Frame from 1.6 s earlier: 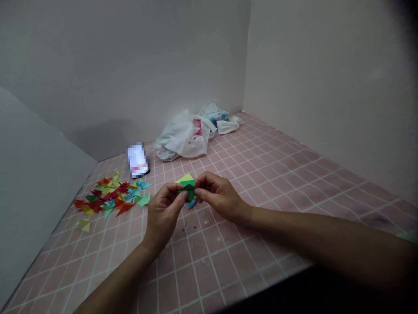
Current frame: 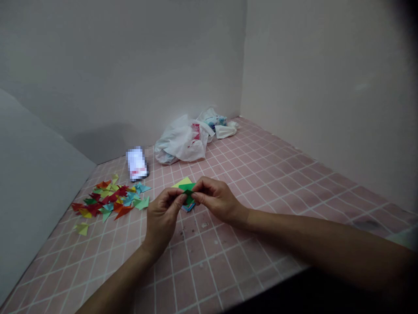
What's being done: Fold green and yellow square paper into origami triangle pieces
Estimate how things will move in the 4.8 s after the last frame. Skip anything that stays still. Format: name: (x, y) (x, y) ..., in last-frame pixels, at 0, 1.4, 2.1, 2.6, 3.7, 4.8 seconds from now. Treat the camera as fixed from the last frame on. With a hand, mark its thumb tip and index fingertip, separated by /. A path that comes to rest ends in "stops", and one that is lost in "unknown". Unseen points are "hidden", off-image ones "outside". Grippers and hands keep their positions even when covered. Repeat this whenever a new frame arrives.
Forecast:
left hand: (185, 196)/(185, 197) (190, 198)/(188, 201) (184, 197)/(184, 184) (186, 196)/(182, 194) stops
right hand: (191, 197)/(195, 199) (194, 187)/(197, 196) (192, 193)/(195, 193) (190, 198)/(192, 192) (190, 198)/(192, 193) (191, 195)/(195, 193)

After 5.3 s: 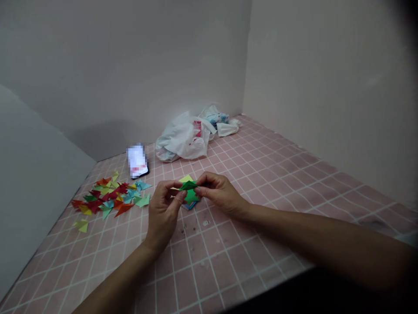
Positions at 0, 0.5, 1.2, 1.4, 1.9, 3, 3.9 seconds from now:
green folded origami paper: (189, 187) (189, 189) (191, 193) (188, 193) (191, 191) (193, 198) (192, 199)
left hand: (187, 191)/(181, 186) (189, 192)/(187, 191) (194, 195)/(192, 196) (185, 188)/(179, 194) (193, 192)/(186, 198) (196, 198)/(190, 206) (198, 198)/(193, 207)
right hand: (193, 191)/(197, 189) (190, 195)/(194, 192) (193, 191)/(198, 196) (195, 180)/(196, 191) (193, 193)/(199, 196) (191, 194)/(198, 197) (190, 196)/(197, 197)

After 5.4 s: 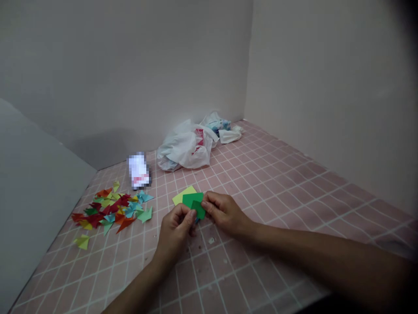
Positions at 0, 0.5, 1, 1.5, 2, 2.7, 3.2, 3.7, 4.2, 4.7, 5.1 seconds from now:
left hand: (196, 210)/(192, 222) (196, 210)/(189, 209) (196, 209)/(189, 202) (196, 212)/(189, 203) (196, 212)/(193, 210) (200, 214)/(197, 212) (194, 212)/(195, 210) (196, 210)/(195, 211) (197, 213)/(195, 212) (193, 209)/(194, 207) (192, 210)/(190, 205)
right hand: (200, 205)/(209, 214) (197, 210)/(202, 204) (199, 209)/(201, 203) (199, 211)/(201, 207) (199, 214)/(202, 209) (203, 215)/(204, 210) (202, 215)/(202, 213) (203, 214)/(201, 215) (198, 210)/(202, 208) (199, 209)/(201, 209) (201, 212)/(199, 210)

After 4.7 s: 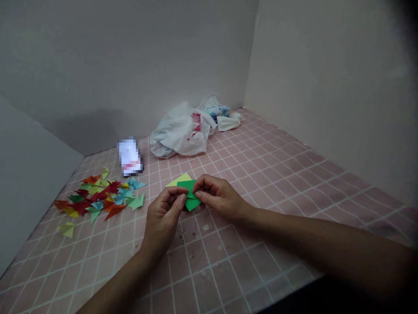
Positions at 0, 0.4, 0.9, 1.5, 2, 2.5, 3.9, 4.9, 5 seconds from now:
left hand: (187, 195)/(188, 193) (186, 196)/(184, 191) (186, 197)/(180, 190) (188, 193)/(188, 200) (187, 194)/(186, 203) (190, 196)/(188, 204) (191, 196)/(190, 204) stops

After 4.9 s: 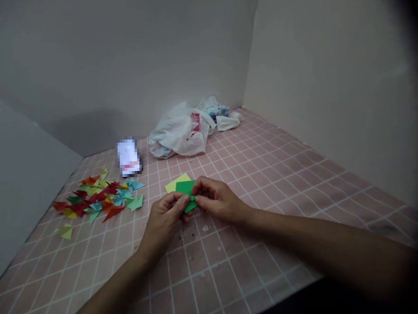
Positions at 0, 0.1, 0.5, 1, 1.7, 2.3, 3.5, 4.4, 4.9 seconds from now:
left hand: (192, 196)/(192, 204) (193, 197)/(192, 205) (194, 197)/(192, 206) (193, 197)/(191, 206) (190, 197)/(191, 206) (187, 195)/(188, 197) (184, 202)/(186, 200) (186, 203)/(189, 203) (188, 202)/(191, 202)

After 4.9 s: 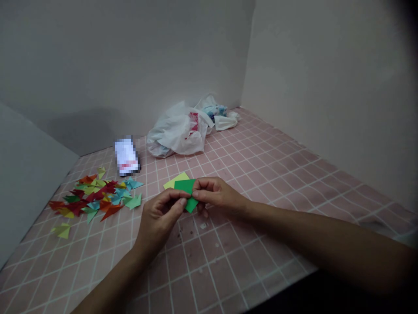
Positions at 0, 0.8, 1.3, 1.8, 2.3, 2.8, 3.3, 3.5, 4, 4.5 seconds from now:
green folded origami paper: (191, 202) (191, 203) (192, 204) (191, 203) (191, 202) (191, 203) (191, 200) (190, 200) (185, 193) (183, 192)
left hand: (187, 200)/(189, 199) (189, 196)/(188, 208) (189, 196)/(187, 208) (189, 196)/(188, 208) (188, 196)/(187, 206) (189, 197)/(187, 208) (188, 195)/(186, 206) (188, 195)/(186, 207) (181, 191)/(179, 199) (180, 191)/(176, 197)
right hand: (189, 194)/(195, 199) (190, 195)/(197, 200) (190, 195)/(196, 201) (190, 196)/(196, 199) (191, 194)/(195, 199) (190, 198)/(196, 201) (192, 194)/(197, 198) (192, 194)/(197, 198) (190, 191)/(193, 190) (191, 196)/(193, 192)

